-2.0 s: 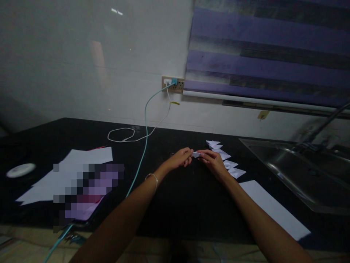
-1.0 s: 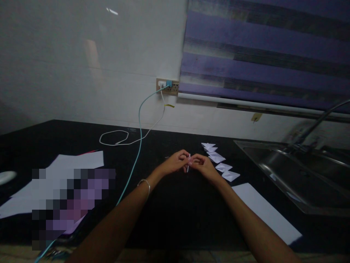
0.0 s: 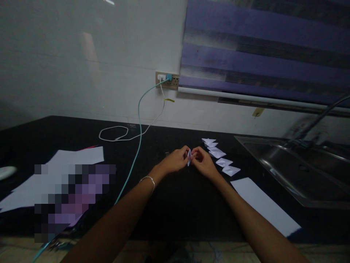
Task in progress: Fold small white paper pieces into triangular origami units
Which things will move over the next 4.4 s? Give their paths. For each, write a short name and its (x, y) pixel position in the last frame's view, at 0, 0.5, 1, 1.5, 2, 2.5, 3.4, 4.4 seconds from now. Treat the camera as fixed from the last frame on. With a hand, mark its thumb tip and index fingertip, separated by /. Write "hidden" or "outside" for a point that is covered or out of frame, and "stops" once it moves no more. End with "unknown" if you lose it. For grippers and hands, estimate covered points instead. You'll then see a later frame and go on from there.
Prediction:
left hand: (192, 157)/(192, 156) (189, 153)/(190, 152) (191, 147)/(193, 154) (194, 157)/(192, 161) (195, 157)/(192, 167) (191, 151)/(188, 160) (186, 145)/(185, 146) (192, 154)/(187, 150)
right hand: (190, 158)/(191, 155) (191, 156)/(190, 150) (195, 154)/(191, 149) (195, 152)/(192, 149) (193, 153)/(193, 152) (192, 154)/(191, 154) (195, 150)/(194, 150) (200, 147)/(199, 148)

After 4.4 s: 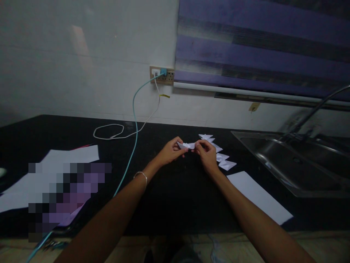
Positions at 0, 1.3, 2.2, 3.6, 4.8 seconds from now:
left hand: (188, 150)/(183, 146) (189, 154)/(183, 154) (188, 150)/(183, 150) (188, 151)/(185, 149) (188, 149)/(182, 161)
right hand: (196, 143)/(195, 144) (189, 156)/(189, 154) (190, 152)/(191, 152) (187, 155)/(187, 150) (188, 151)/(186, 156)

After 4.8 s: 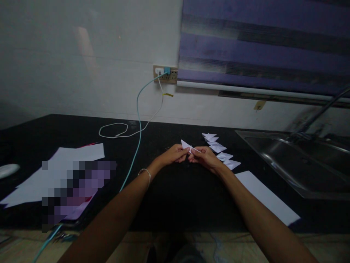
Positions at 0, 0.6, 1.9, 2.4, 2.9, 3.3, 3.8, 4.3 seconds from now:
small folded white paper unit: (189, 147) (189, 149) (191, 149) (191, 153) (192, 150) (195, 136) (193, 134) (191, 133)
left hand: (191, 148)/(186, 160) (189, 141)/(182, 155) (194, 151)/(189, 160) (192, 147)/(188, 159) (192, 146)/(189, 157) (192, 146)/(186, 158) (193, 149)/(185, 159) (193, 149)/(187, 160)
right hand: (192, 150)/(189, 155) (189, 152)/(186, 154) (193, 154)/(190, 154) (192, 154)/(189, 153) (193, 153)/(189, 151) (198, 138)/(196, 136) (197, 134)/(193, 134) (196, 134)/(193, 135)

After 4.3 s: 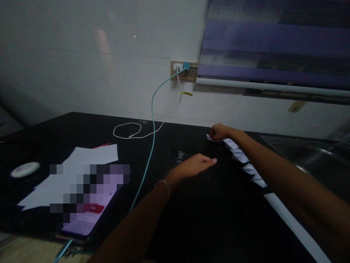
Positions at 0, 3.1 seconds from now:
white rectangular paper sheet: (293, 223) (199, 135)
left hand: (218, 160)/(208, 172) (197, 144)/(200, 142)

